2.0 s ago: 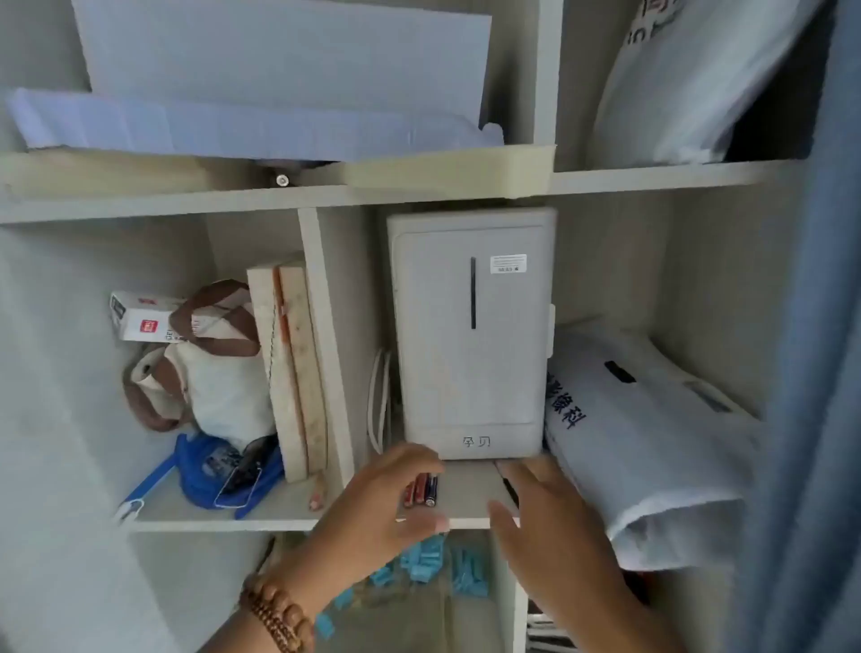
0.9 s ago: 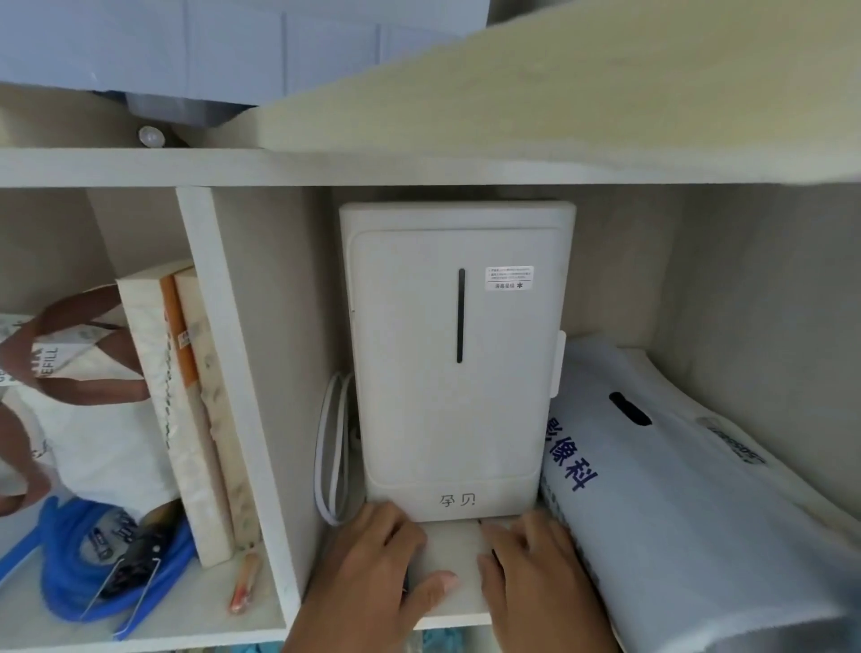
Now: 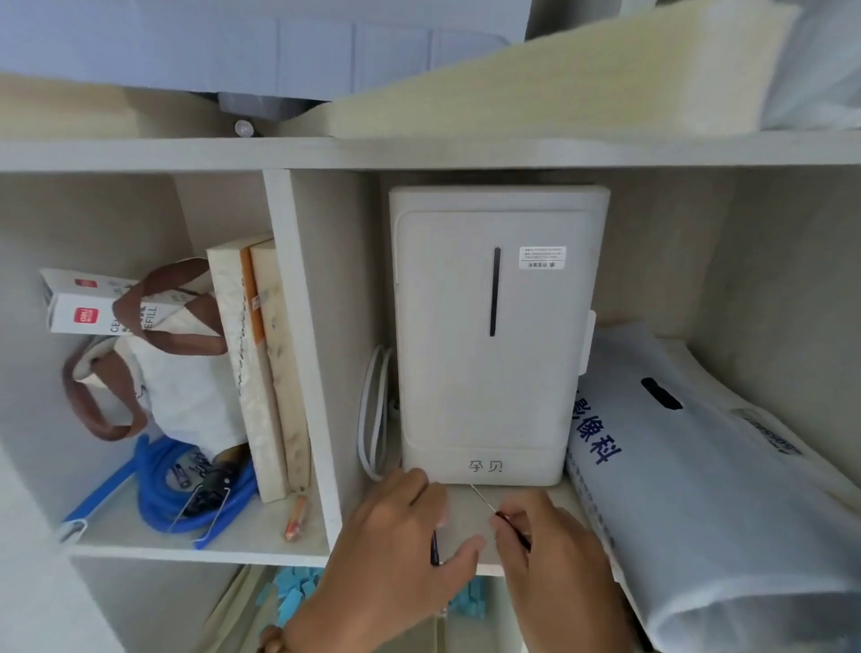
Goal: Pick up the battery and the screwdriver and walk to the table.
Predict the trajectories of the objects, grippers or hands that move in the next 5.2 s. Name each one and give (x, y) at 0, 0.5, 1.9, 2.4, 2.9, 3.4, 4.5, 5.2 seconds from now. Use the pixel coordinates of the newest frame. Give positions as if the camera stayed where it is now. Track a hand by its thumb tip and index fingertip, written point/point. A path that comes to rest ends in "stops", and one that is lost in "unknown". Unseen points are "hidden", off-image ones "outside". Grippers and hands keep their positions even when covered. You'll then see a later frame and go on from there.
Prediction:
bunch of three red and blue batteries: (433, 547) outside hidden hidden hidden outside outside outside
small black-handled screwdriver: (503, 518) (276, 608) hidden hidden outside outside outside outside
left hand: (476, 540)/(432, 534) outside unknown
right hand: (484, 529)/(492, 521) (247, 634)/(270, 620) unknown

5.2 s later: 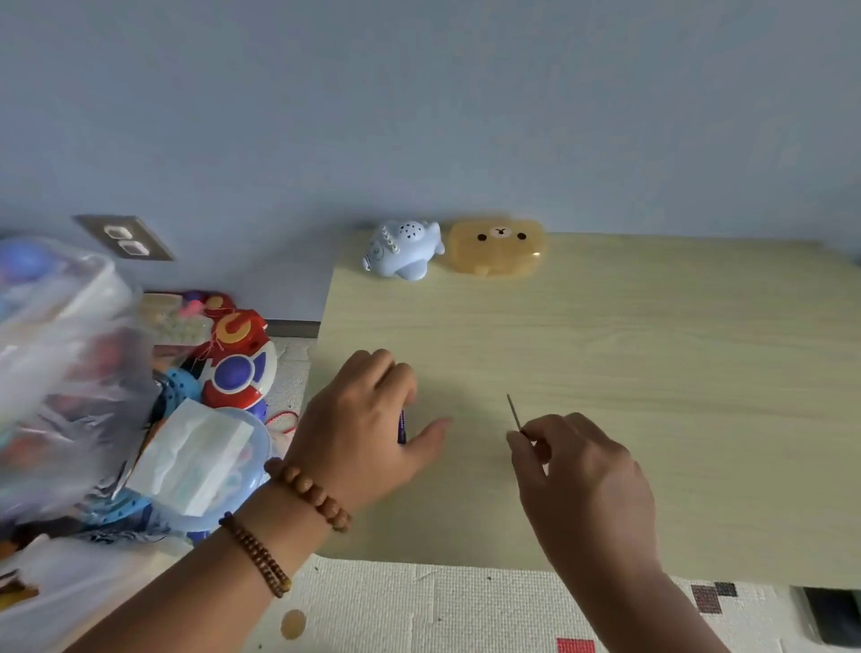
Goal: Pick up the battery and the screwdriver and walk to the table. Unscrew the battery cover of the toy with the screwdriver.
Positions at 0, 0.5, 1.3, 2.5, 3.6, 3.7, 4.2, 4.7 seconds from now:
bunch of three red and blue batteries: (401, 427) (418, 452) hidden (414, 427) (392, 426) (392, 426) (392, 426) hidden
small black-handled screwdriver: (521, 429) (507, 416) (509, 416) (514, 429) (512, 420) (513, 422) (552, 425) (629, 443)
light blue airplane toy: (404, 249) (404, 249) (404, 249) (404, 249) (415, 256) (426, 297) (480, 413) (491, 450)
light blue battery cover: hidden hidden hidden hidden hidden (423, 304) (476, 411) (486, 445)
left hand: (445, 418)/(398, 410) (453, 435)/(411, 415) (445, 438)/(412, 417) (457, 462)/(420, 430) (436, 277)/(419, 220) (442, 288)/(429, 249) (492, 456)/(499, 369) (504, 494)/(524, 411)
right hand: (514, 441)/(521, 453) (507, 416)/(509, 416) (503, 415)/(508, 405) (485, 433)/(503, 424) (483, 423)/(504, 414) (490, 425)/(506, 417) (537, 436)/(550, 444) (598, 442)/(605, 462)

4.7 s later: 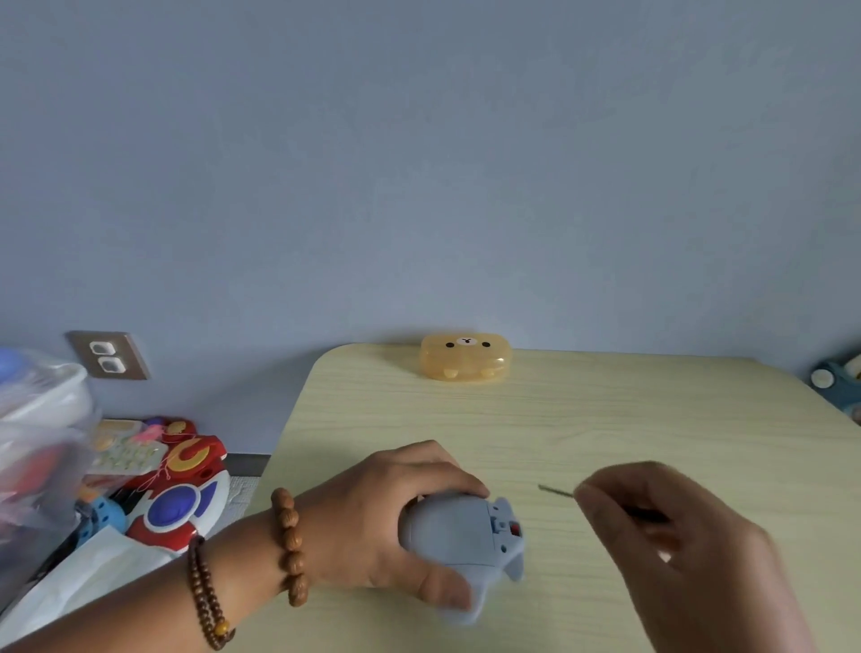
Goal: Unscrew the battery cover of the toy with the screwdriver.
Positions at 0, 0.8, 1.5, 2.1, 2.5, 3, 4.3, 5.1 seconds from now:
small black-handled screwdriver: (605, 501) (558, 510) (517, 503) (505, 517) (523, 490) (516, 495) (524, 513) (506, 523)
right hand: (575, 511)/(583, 522) (541, 496)/(543, 519) (488, 470)/(499, 466) (502, 491)/(517, 496) (523, 475)/(515, 473) (499, 496)/(504, 474) (499, 520)/(502, 499) (498, 513)/(518, 518)

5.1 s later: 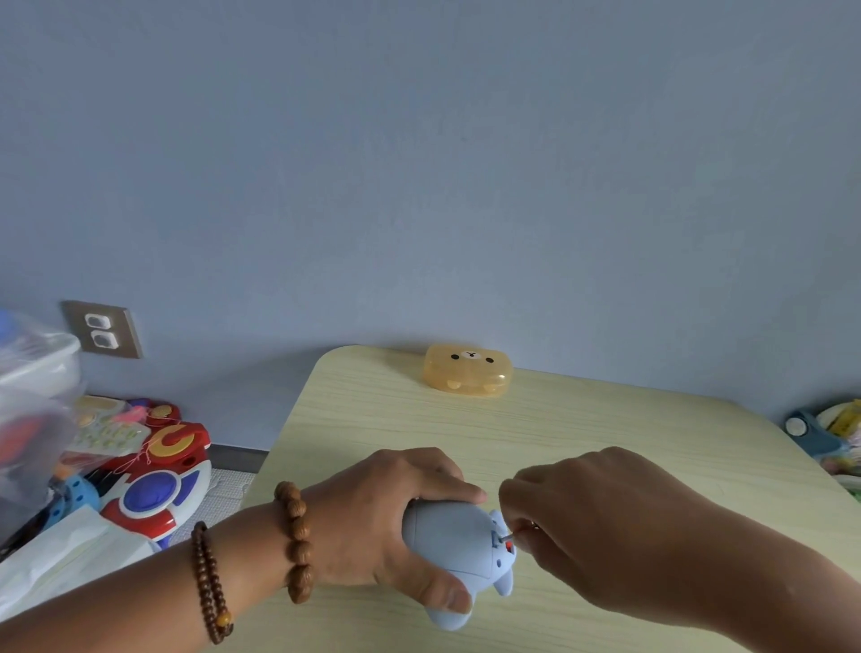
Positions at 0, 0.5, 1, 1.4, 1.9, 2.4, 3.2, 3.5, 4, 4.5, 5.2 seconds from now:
light blue airplane toy: (457, 551) (457, 550) (460, 549) (463, 550) (460, 554) (460, 552) (517, 530) (518, 530) stops
left hand: (475, 598)/(490, 498) (477, 598)/(499, 512) (470, 594)/(486, 484) (472, 593)/(489, 487) (471, 602)/(490, 489) (473, 609)/(486, 484) (539, 536)/(500, 506) (529, 522)/(502, 500) (527, 521)/(507, 493) (530, 522)/(504, 488) (531, 514)/(509, 503)
right hand: (510, 521)/(528, 528) (487, 532)/(501, 511) (580, 546)/(581, 544) (597, 523)/(605, 533) (586, 509)/(597, 512) (474, 632)/(473, 514) (483, 609)/(491, 532) (479, 613)/(491, 532) (485, 605)/(490, 535) (490, 602)/(490, 528) (490, 614)/(502, 534)

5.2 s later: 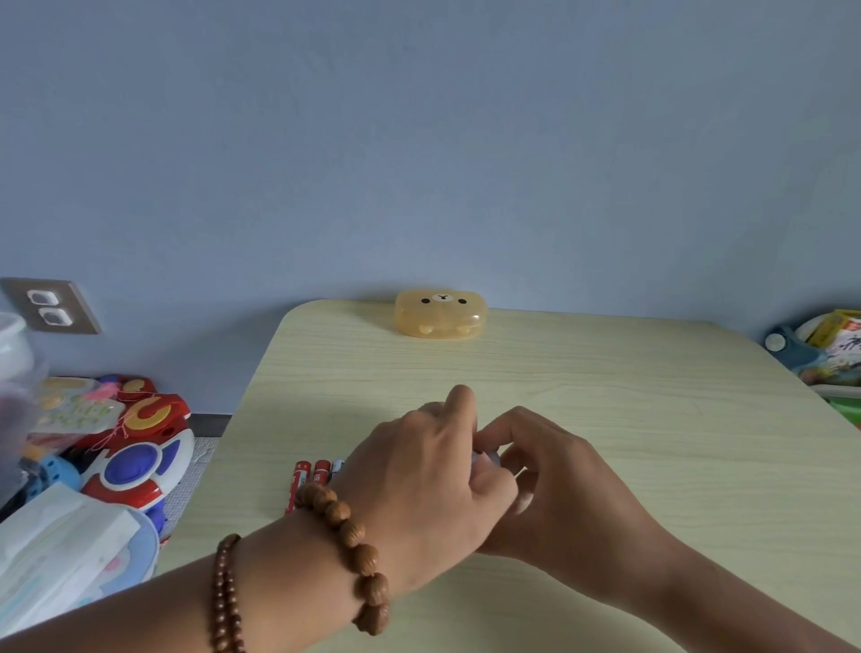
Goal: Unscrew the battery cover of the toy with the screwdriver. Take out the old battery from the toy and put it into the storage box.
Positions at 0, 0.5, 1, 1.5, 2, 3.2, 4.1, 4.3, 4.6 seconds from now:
light blue airplane toy: (490, 463) (470, 489) (444, 475) (438, 475) (432, 477) (458, 482) (428, 481) stops
light blue battery cover: hidden (449, 458) (323, 363) (312, 405) stops
yellow bear-face storage box: (440, 312) (440, 312) (440, 312) (440, 312) (440, 312) (440, 312) (437, 365) (433, 351) (419, 369)
left hand: (495, 445)/(472, 436) (492, 482)/(465, 413) (335, 396)/(335, 339) (321, 444)/(319, 381) (368, 379)/(368, 348) (467, 443)/(466, 432) (467, 431)/(455, 416) (431, 387)/(385, 295) (416, 421)/(402, 315)
right hand: (459, 544)/(467, 468) (462, 543)/(478, 465) (458, 549)/(477, 465) (457, 553)/(474, 466) (447, 546)/(465, 459) (468, 307)/(464, 271) (437, 396)/(429, 338) (445, 377)/(438, 319) (427, 396)/(413, 336)

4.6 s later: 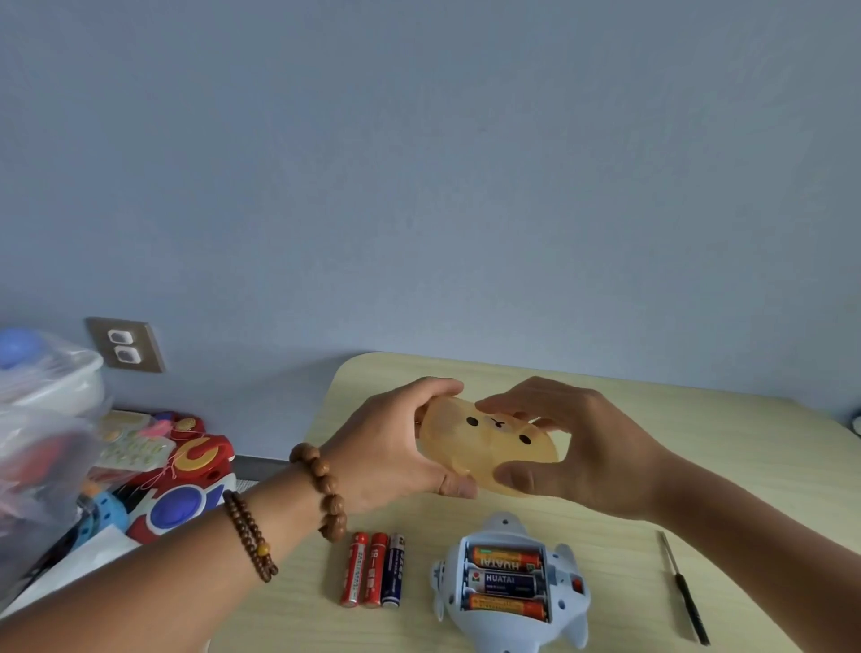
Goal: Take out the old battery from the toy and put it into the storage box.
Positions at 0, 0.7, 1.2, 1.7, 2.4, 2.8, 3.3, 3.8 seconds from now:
light blue airplane toy: (509, 586) (509, 586) (509, 586) (509, 586) (509, 586) (522, 599) (538, 609) (536, 620)
yellow bear-face storage box: (487, 443) (491, 439) (509, 436) (510, 461) stops
orange Huatai battery: (504, 557) (504, 557) (504, 557) (504, 557) (504, 557) (540, 563) hidden hidden
left hand: (482, 499)/(466, 380) (486, 492)/(455, 352) (486, 485)/(465, 465) (486, 512)/(474, 490) (491, 524)/(487, 491) (535, 553)/(527, 518) (554, 545)/(535, 523) (557, 531)/(557, 523)
right hand: (496, 473)/(480, 405) (514, 394)/(502, 389) (525, 344)/(522, 378) (516, 376)/(520, 416) (534, 400)/(535, 378) outside/(516, 522) outside/(524, 542) outside/(526, 549)

